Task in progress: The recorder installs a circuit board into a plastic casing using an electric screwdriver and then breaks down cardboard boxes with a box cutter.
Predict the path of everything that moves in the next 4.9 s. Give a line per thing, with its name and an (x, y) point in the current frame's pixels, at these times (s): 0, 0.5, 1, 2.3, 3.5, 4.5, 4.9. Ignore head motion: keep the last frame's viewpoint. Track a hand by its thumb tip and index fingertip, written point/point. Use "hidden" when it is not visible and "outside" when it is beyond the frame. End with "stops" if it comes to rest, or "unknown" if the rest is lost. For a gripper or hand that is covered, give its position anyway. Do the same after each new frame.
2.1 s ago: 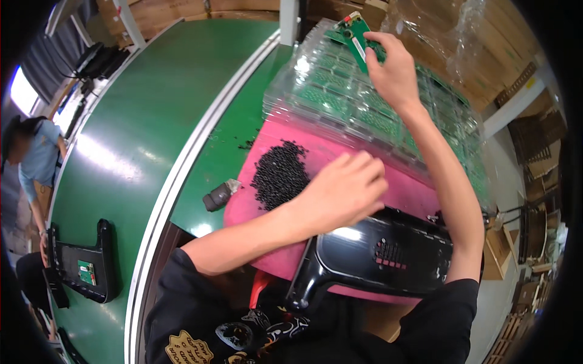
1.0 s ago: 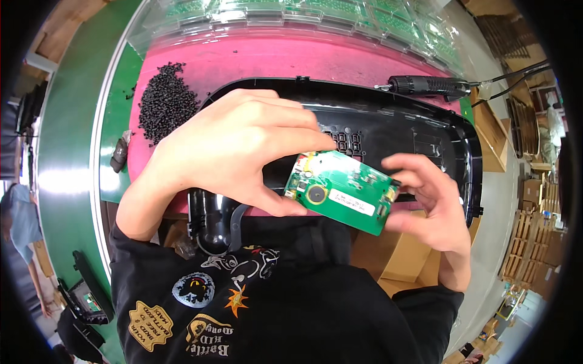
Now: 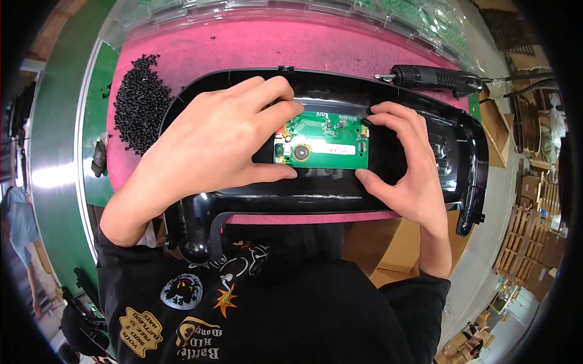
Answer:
green circuit board: (322, 141) (321, 141) (313, 143) (300, 133) stops
black electric screwdriver: (435, 79) (435, 79) (435, 79) (398, 231) (444, 112) (292, 208) (252, 106)
left hand: (275, 161)/(297, 107) (277, 160)/(294, 109) (282, 160)/(287, 108) (280, 140)/(274, 122) (278, 148)/(279, 131) (279, 136)/(288, 128) (245, 62)/(249, 56)
right hand: (372, 172)/(378, 122) (370, 169)/(378, 118) (392, 153)/(402, 96) unknown

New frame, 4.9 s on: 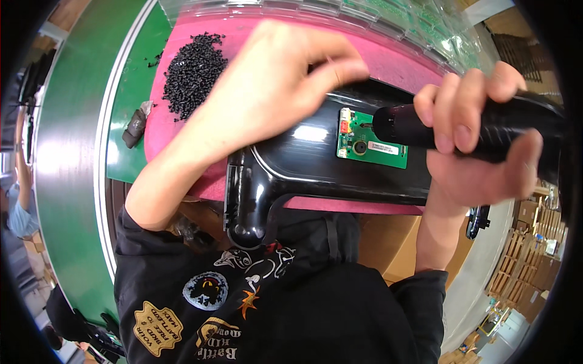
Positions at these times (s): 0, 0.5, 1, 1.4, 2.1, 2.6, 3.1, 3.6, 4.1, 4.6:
black electric screwdriver: (474, 127) (446, 96) (462, 93) (485, 163) (468, 149) (458, 128) (465, 156) (478, 163) (501, 171) (494, 163)
left hand: (349, 70)/(349, 65) (232, 64)/(234, 54) (229, 63)/(232, 56) (358, 125)/(361, 110) (250, 61)/(252, 50) (246, 59)/(237, 56) (358, 140)/(358, 127) (369, 146)/(367, 128) (344, 128)/(359, 102) (336, 75)/(351, 52)
right hand: (541, 168)/(496, 87) (478, 77)/(435, 55) (477, 79)/(433, 55) unknown

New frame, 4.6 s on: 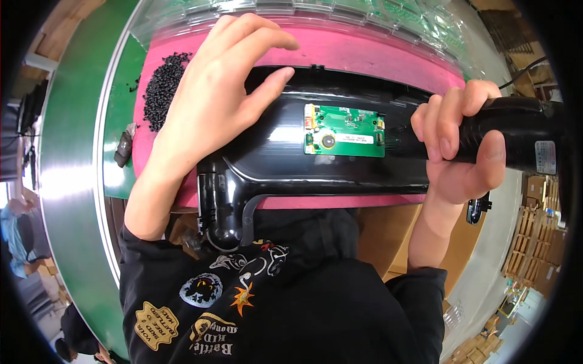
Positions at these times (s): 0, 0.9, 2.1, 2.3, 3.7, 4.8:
green circuit board: (344, 131) (346, 157) (343, 159) (218, 141) hidden hidden
black plastic casing: (332, 141) (342, 165) (341, 162) (322, 84) hidden hidden
black electric screwdriver: (478, 135) (480, 131) (425, 66) (425, 66) (425, 66) hidden
black box cutter: (124, 147) (124, 147) (124, 147) hidden hidden (479, 264)
large cardboard box: (390, 238) (390, 238) (390, 238) (390, 238) (418, 218) (450, 272)
left hand: (282, 73)/(291, 47) (288, 105)/(280, 94) (279, 118)/(269, 101) (111, 148)/(108, 136) (110, 154)/(102, 154) (473, 264)/(478, 262)
right hand: (503, 141)/(463, 104) (517, 125)/(499, 103) unknown

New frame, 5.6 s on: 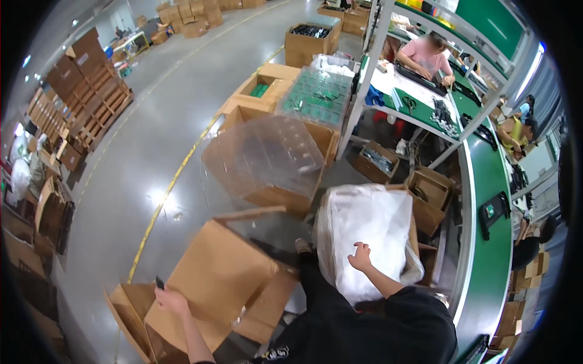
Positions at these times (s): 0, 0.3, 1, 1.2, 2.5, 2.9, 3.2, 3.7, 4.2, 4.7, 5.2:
black box cutter: (160, 284) (148, 283) (151, 268) (153, 269) (65, 181) (85, 180) (101, 180) (121, 180) (140, 158) (158, 156) (146, 156)
large cardboard box: (223, 282) (222, 274) (212, 285) (214, 287) (128, 196) (99, 160) (147, 175) (161, 178) stops
clear plastic tray: (264, 159) (264, 159) (291, 167) (303, 169) (266, 152) (266, 152) (266, 152) (266, 152) (266, 152) hidden hidden
left hand: (164, 287)/(157, 289) (152, 284)/(144, 287) (155, 265)/(152, 267) (156, 267)/(154, 271) (72, 176)/(70, 181) (111, 186)/(108, 192) (148, 222)/(147, 226) (120, 178)/(124, 177) (129, 193)/(132, 195) (117, 195)/(121, 199) (121, 221)/(123, 222)
right hand: (350, 256)/(356, 243) (324, 186)/(331, 178) (361, 185)/(362, 192) (357, 196)/(356, 201) (152, 148)/(146, 163) (106, 102)/(110, 106) (131, 173)/(132, 177) (112, 176)/(116, 178) (133, 155)/(136, 160) (154, 151)/(156, 154) (143, 157)/(145, 154)

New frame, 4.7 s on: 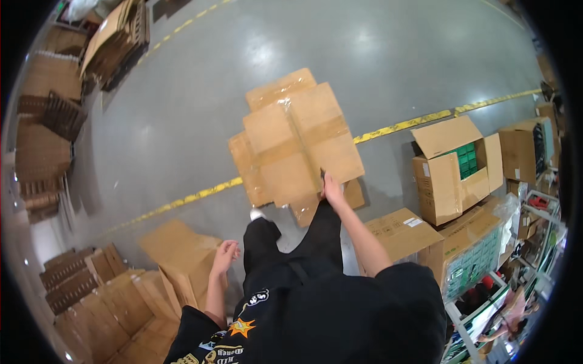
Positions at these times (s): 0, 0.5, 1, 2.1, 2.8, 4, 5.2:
black box cutter: (322, 175) (294, 113) (301, 128) (310, 210) hidden (316, 80) (297, 210)
large cardboard box: (296, 146) (296, 146) (296, 146) (297, 161) (308, 162) (290, 144) (296, 151)
left hand: (235, 244)/(238, 245) (217, 230)/(220, 231) (226, 195)/(229, 197) (271, 193)/(275, 190) (309, 158)/(309, 159) (322, 175)/(318, 174) (252, 125)/(267, 114)
right hand: (324, 173)/(324, 179) (293, 117)/(299, 114) (304, 129)/(303, 126) (309, 212)/(311, 211) (326, 216)/(331, 214) (317, 85)/(313, 78) (300, 206)/(312, 205)

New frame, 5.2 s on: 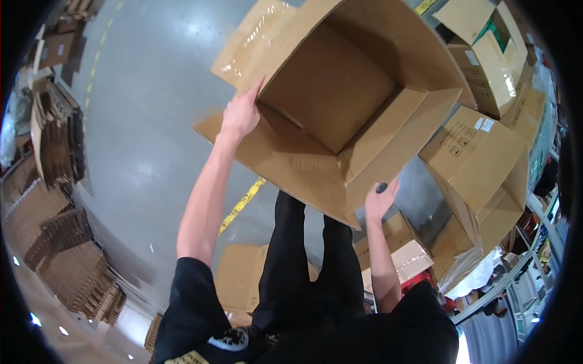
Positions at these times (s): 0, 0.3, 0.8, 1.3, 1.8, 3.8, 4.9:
black box cutter: (382, 188) (392, 183) (386, 192) (140, 171) hidden (145, 132) (72, 118)
large cardboard box: (332, 105) (325, 113) (231, 177) (65, 230) (11, 221) (36, 142) (35, 138)
flat cardboard sheet: (326, 86) (326, 86) hidden hidden hidden (156, 96) (84, 70)
left hand: (250, 108)/(262, 79) (210, 148)/(221, 119) (122, 215)/(130, 196) (81, 303)/(76, 290) (85, 288)/(73, 281) (36, 137)/(36, 135) (47, 148)/(45, 142)
right hand: (382, 181)/(396, 171) (388, 178)/(385, 180) (371, 179)/(370, 173) (110, 160)/(118, 143) unknown

